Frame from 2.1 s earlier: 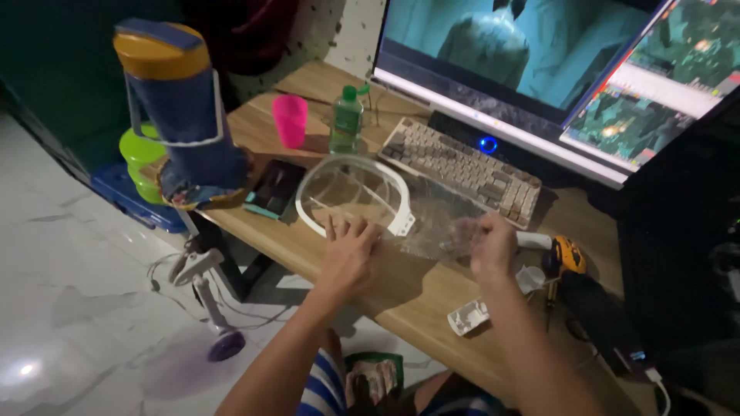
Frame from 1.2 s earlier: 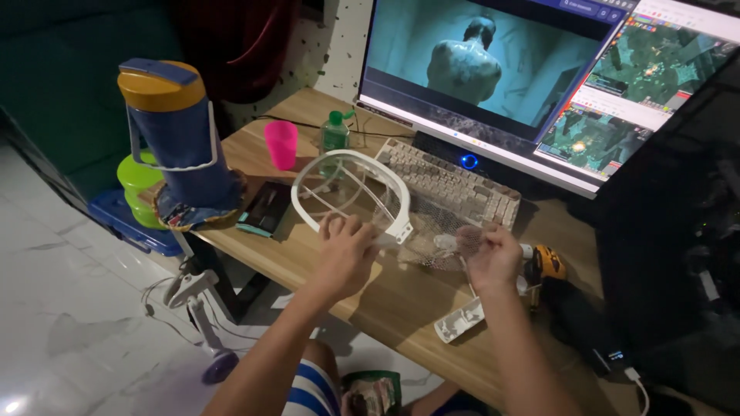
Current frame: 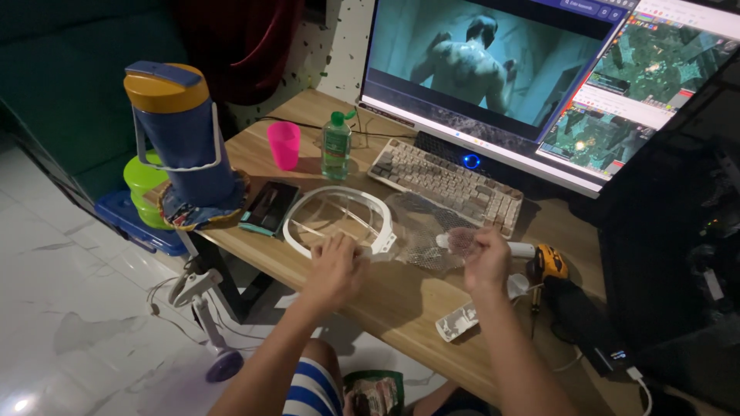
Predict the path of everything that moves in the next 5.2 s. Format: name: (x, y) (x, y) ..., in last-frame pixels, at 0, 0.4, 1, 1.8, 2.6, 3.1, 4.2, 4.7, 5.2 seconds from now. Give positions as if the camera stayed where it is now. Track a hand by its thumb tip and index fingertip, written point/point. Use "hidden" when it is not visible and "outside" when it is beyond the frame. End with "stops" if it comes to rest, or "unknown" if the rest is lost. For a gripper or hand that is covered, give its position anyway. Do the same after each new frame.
white oval swatter frame: (338, 223) (338, 219) (326, 209) (322, 209) (323, 214) (333, 218) (333, 210) stops
oval metal mesh sheet: (424, 231) (426, 228) (428, 221) (427, 205) (425, 193) (409, 192) (371, 196) stops
small circuit board with wires: hidden hidden hidden (422, 252) (420, 244) (417, 240) (405, 265) (403, 264) hidden
left hand: (365, 262)/(357, 252) (366, 256)/(360, 246) (364, 251)/(361, 235) (360, 250)/(353, 245) (357, 257)/(355, 244) (361, 258)/(359, 247) (370, 235)/(365, 224) stops
right hand: (479, 234)/(479, 235) (489, 233)/(489, 229) (486, 237)/(491, 230) (474, 230)/(471, 221) (466, 228)/(467, 224) (451, 233)/(449, 231) (411, 249)/(404, 244) (407, 250)/(400, 242) (405, 250)/(398, 247)

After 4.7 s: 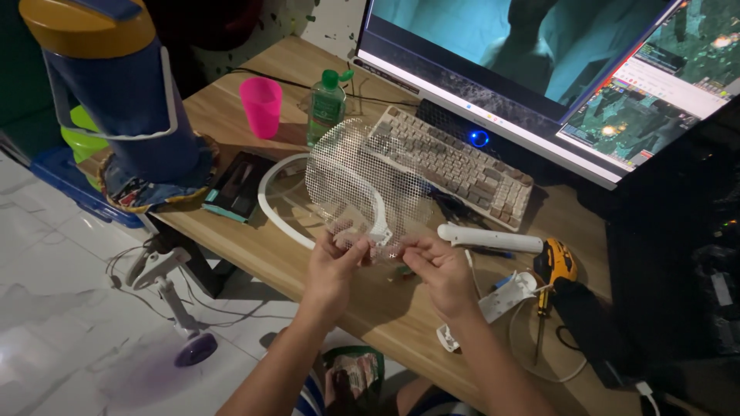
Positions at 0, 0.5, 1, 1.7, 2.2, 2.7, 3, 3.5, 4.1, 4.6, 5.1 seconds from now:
white oval swatter frame: (321, 203) (321, 203) (321, 203) (321, 203) (321, 203) (321, 203) (321, 203) (321, 203) (324, 202) (329, 202) (338, 200)
oval metal mesh sheet: (367, 185) (370, 183) (369, 186) (373, 187) (421, 175) (422, 172) (423, 173) (428, 177) (425, 178) (439, 189) (432, 194)
small circuit board with wires: (404, 270) hidden hidden (406, 272) (414, 266) (415, 263) (415, 262) (414, 262) (414, 263) (418, 263) (425, 265)
left hand: (365, 239)/(359, 224) (364, 240)/(356, 223) (362, 241)/(348, 221) (361, 240)/(347, 220) (333, 233)/(339, 239) (340, 238)/(346, 251) (341, 237)/(348, 252) (342, 267)/(330, 246) (361, 253)/(353, 233) (385, 251)/(369, 232) (386, 254)/(371, 239)
right hand: (409, 254)/(401, 244) (407, 255)/(398, 250) (407, 256)/(397, 255) (409, 255)/(397, 252) (430, 238)/(419, 237) (435, 235)/(425, 234) (435, 236)/(425, 234) (438, 234)/(429, 232) (438, 233)/(430, 231) (447, 230)/(437, 230) (453, 225)/(442, 238)

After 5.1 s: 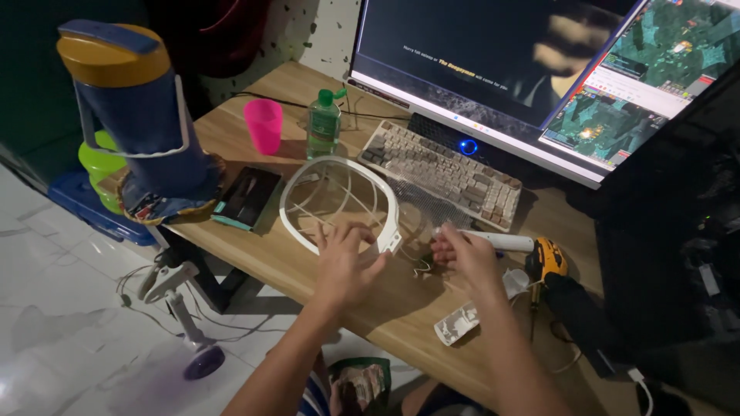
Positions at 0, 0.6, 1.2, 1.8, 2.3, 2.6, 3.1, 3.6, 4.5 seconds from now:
white oval swatter frame: (339, 207) (344, 202) (346, 200) (324, 212) (329, 209) (337, 211) (338, 211) (333, 211) (342, 201)
oval metal mesh sheet: (425, 199) (421, 195) (422, 197) (421, 203) (422, 211) (413, 209) stops
small circuit board with wires: (423, 266) (413, 267) (412, 257) (400, 255) (385, 260) hidden hidden hidden hidden
left hand: (385, 255)/(370, 242) (386, 264)/(373, 245) (392, 258)/(378, 238) (347, 252)/(349, 245) (334, 248)/(339, 239) (330, 249)/(334, 243) (330, 246)/(338, 238) (333, 244)/(334, 226) (333, 254)/(328, 235)
right hand: (447, 227)/(438, 240) (412, 242)/(412, 238) (404, 248)/(406, 241) (423, 252)/(414, 247) (390, 275)/(387, 252) (379, 281)/(381, 263) (376, 280)/(381, 268) (379, 270)/(381, 263) (383, 272)/(387, 270)

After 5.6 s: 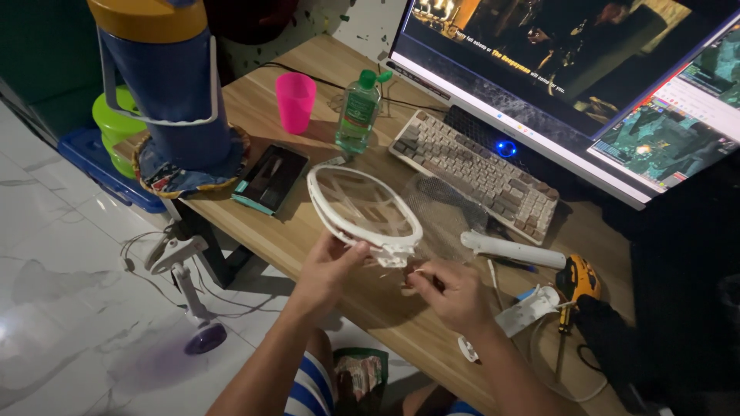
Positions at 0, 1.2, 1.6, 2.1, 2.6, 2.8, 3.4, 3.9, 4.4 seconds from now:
white oval swatter frame: (364, 210) (355, 188) (360, 193) (363, 205) (351, 217) (348, 217) (356, 208) stops
small circuit board with wires: hidden (424, 281) (433, 293) (400, 272) stops
left hand: (363, 247)/(362, 225) (429, 220)/(407, 208) (422, 228)/(405, 221) (414, 233)/(404, 233) (338, 270)/(333, 269) (338, 275)/(328, 265) (354, 270)/(334, 253) (347, 267)/(333, 256) (350, 271)/(338, 248)
right hand: (413, 279)/(414, 277) (426, 263)/(418, 263) (424, 264)/(422, 267) (427, 224)/(414, 214) (416, 227)/(413, 217) (416, 232)/(413, 219) (408, 238)/(408, 234) (397, 256)/(396, 228) (392, 253)/(390, 235)

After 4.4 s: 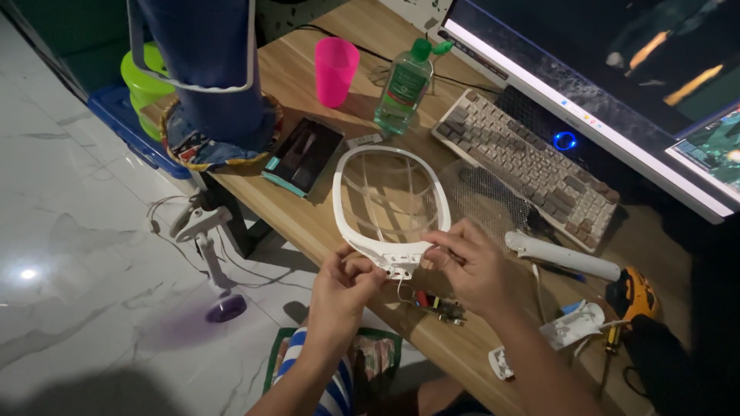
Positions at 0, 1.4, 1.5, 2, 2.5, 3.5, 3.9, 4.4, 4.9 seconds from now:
small circuit board with wires: (438, 306) (438, 306) (438, 306) (438, 306) (438, 306) (438, 306) (444, 317) (449, 328) (439, 331)
right hand: (427, 255)/(426, 235) (428, 250)/(424, 234) (429, 248)/(425, 232) (432, 245)/(427, 228) (427, 251)/(424, 234) (452, 250)/(449, 248) (407, 291)/(419, 281) (429, 293)/(435, 290) (435, 292)/(432, 281)

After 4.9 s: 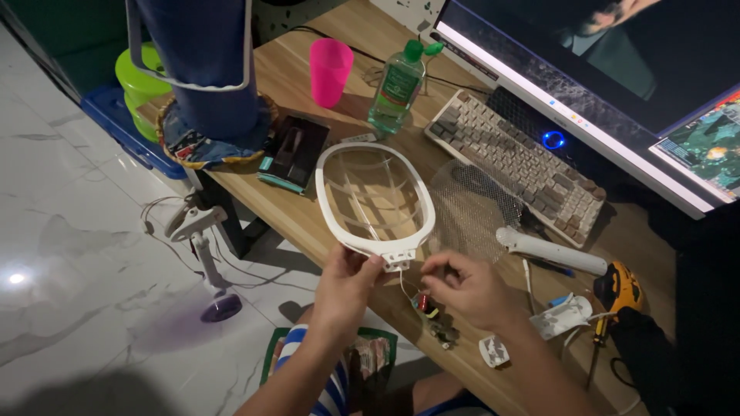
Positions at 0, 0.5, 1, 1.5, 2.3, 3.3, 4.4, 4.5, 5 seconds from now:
small circuit board with wires: (432, 319) (433, 327) (441, 312) (442, 310) (443, 313) (443, 313) (443, 313) (444, 313) (450, 309)
left hand: (377, 256)/(374, 240) (374, 255)/(371, 240) (386, 243)/(378, 220) (390, 245)/(383, 228) (389, 245)/(382, 227) (390, 248)/(382, 228) (394, 246)/(389, 234) (394, 245)/(389, 232) (389, 250)/(385, 235)
right hand: (429, 285)/(426, 274) (405, 285)/(408, 273) (440, 276)/(436, 271) (433, 278)/(430, 272) (428, 275)/(425, 274) (427, 271)/(427, 264) (421, 266)/(426, 260) (424, 265)/(426, 263) (439, 257)/(439, 250)

